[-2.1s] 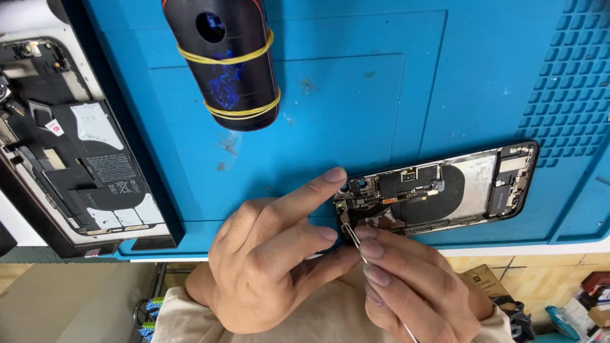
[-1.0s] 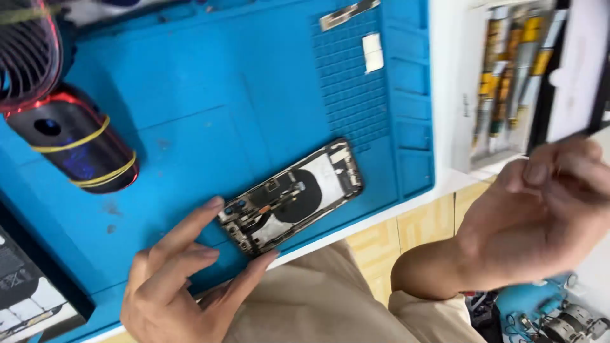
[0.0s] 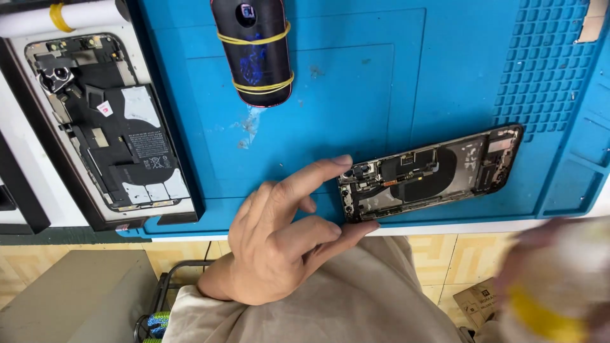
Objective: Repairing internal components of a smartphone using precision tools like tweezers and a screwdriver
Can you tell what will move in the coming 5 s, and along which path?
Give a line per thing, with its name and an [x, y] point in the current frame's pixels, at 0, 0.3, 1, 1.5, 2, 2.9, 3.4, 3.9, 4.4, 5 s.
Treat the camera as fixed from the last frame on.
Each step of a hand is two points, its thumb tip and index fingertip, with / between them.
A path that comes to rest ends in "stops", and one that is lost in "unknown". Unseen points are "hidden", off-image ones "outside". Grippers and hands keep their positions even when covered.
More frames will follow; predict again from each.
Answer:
opened smartphone chassis: [431, 175] [431, 177] [429, 181] [427, 181] [427, 182] [417, 196] [380, 230] [385, 223] [378, 218] [376, 223]
metal tweezers: hidden [483, 265] [470, 255] [470, 253] [472, 254] hidden hidden [547, 188] [469, 228] [512, 162]
needle-tip squeeze bottle with yellow band: [553, 286] [407, 285] [401, 281] [400, 280] [404, 283] hidden hidden hidden hidden hidden
left hand: [374, 226]/[323, 243] [370, 220]/[321, 251] [356, 216]/[332, 249] [352, 216]/[330, 248] [362, 222]/[325, 250] [369, 238]/[339, 213] [359, 243]/[307, 224] [355, 241]/[304, 224] [352, 236]/[300, 221] [354, 241]/[308, 222]
right hand: [526, 310]/[482, 240] [410, 282]/[382, 241] [402, 275]/[377, 240] [401, 271]/[375, 240] [408, 275]/[381, 238] unknown

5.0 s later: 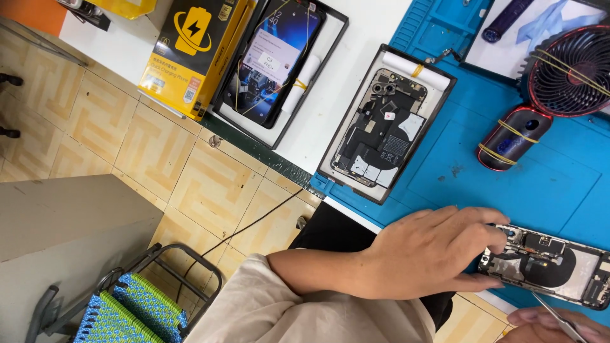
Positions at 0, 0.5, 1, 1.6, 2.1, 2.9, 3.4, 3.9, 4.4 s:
opened smartphone chassis: [547, 265] [550, 252] [560, 259] stops
metal tweezers: [570, 329] outside [519, 333] [521, 330] [525, 325] stops
left hand: [503, 275]/[489, 241] [499, 261]/[482, 240] [501, 260]/[465, 258] [491, 266]/[464, 261] [500, 267]/[466, 262] [500, 266]/[465, 262] [493, 270]/[461, 262] [500, 267]/[463, 258] [499, 269]/[462, 258]
right hand: [581, 331]/[538, 321] [534, 342]/[522, 321] [502, 307]/[502, 290] [503, 304]/[502, 288] [511, 301]/[507, 286] stops

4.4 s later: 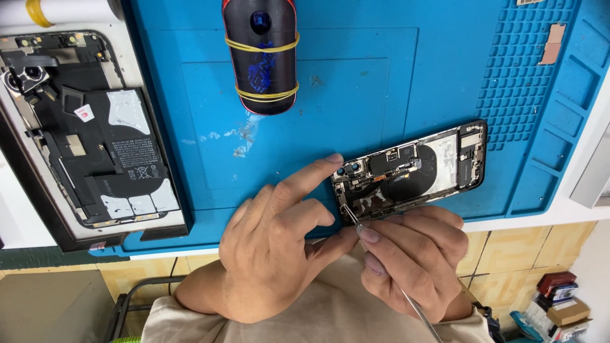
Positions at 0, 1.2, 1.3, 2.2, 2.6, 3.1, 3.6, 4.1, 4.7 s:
opened smartphone chassis: [410, 171] [411, 171] [411, 171] [410, 171] [411, 170] [410, 171] [412, 170] [413, 171] [437, 197]
metal tweezers: [396, 279] [400, 277] [401, 277] [403, 277] [404, 277] [404, 278] [406, 279] [523, 267] [439, 282]
left hand: [359, 212]/[315, 230] [363, 215]/[314, 231] [363, 215]/[315, 224] [362, 214]/[313, 228] [363, 212]/[316, 225] [362, 215]/[315, 223] [365, 216]/[317, 219] [374, 221]/[324, 219] [386, 203]/[380, 209]
right hand: [373, 259]/[369, 237] [379, 255]/[373, 235] [379, 254]/[373, 234] [379, 255]/[375, 235] [378, 252]/[374, 233] [379, 256]/[374, 233] [383, 257]/[376, 234] [539, 265]/[487, 252] [412, 248]/[415, 234]

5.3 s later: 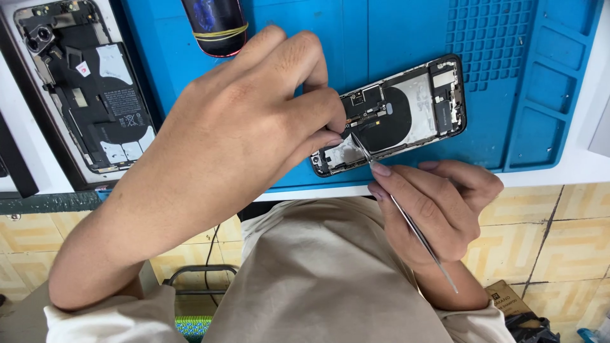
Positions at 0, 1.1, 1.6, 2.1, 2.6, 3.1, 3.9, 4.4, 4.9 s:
opened smartphone chassis: [386, 116] [384, 115] [383, 114] [382, 112] [380, 113] [371, 112] [383, 118] [393, 123] [391, 122]
metal tweezers: [405, 214] [396, 219] [394, 220] [391, 221] [405, 225] [419, 229] [389, 231] [372, 244] [389, 240]
left hand: [335, 115]/[318, 123] [332, 125]/[318, 125] [326, 120]/[309, 121] [331, 114]/[308, 121] [330, 120]/[312, 121] [323, 199]/[285, 134] [332, 172]/[298, 153] [338, 184]/[310, 188] [334, 175]/[302, 192]
right hand: [380, 179]/[379, 173] [362, 188]/[363, 174] [361, 186]/[361, 174] [363, 185]/[357, 174] [372, 196]/[375, 177] [379, 213]/[363, 178] [348, 205]/[343, 174] [335, 200]/[336, 184] [347, 201]/[346, 181]

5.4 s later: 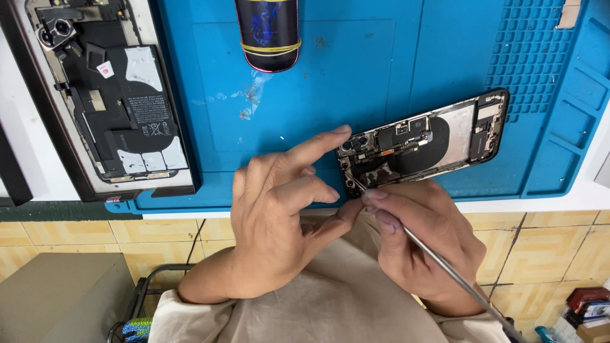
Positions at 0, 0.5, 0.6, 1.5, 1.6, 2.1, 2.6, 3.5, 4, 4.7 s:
metal tweezers: [434, 259] [440, 257] [441, 254] [407, 253] [401, 256] [403, 255] [421, 253] [411, 256] [415, 263] [383, 221]
left hand: [362, 195]/[326, 208] [361, 193]/[322, 194] [361, 192]/[322, 199] [362, 193]/[324, 207] [361, 193]/[323, 207] [356, 191]/[322, 200] [362, 193]/[322, 208] [360, 198]/[326, 203] [358, 198]/[322, 191] [354, 195]/[319, 186]
right hand: [385, 217]/[377, 197] [390, 219]/[378, 200] [391, 218]/[379, 197] [375, 225]/[375, 201] [369, 221]/[371, 200] [374, 221]/[372, 206] [385, 224]/[382, 200] [376, 240]/[385, 217] [374, 236]/[378, 221] [376, 195]/[389, 197]

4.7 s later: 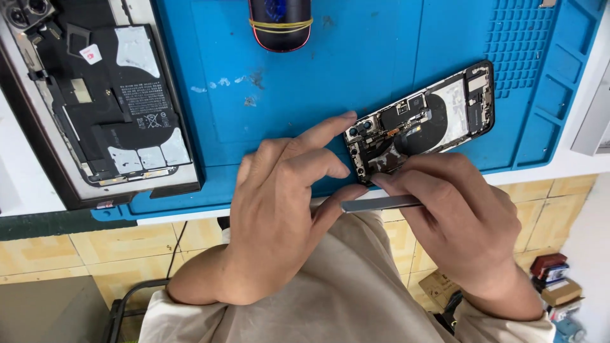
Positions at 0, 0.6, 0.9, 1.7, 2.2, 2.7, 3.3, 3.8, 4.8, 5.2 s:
metal tweezers: [393, 202] [376, 190] [373, 190] [376, 187] [377, 184] [360, 196] [362, 206] [376, 214] [403, 226] [427, 220]
left hand: [363, 178]/[333, 170] [345, 184]/[332, 181] [347, 183]/[330, 173] [360, 175]/[329, 171] [362, 183]/[325, 176] [360, 192]/[325, 181] [358, 179]/[324, 174] [356, 180]/[325, 178] [360, 190]/[338, 184] [365, 203]/[332, 198]
right hand: [383, 177]/[396, 177] [378, 182]/[389, 171] [374, 182]/[392, 174] [378, 182]/[396, 175] [382, 179]/[393, 170] [365, 180]/[388, 175] [372, 184]/[382, 187] [365, 183]/[396, 195] [372, 184]/[407, 211] [388, 191]/[427, 218]

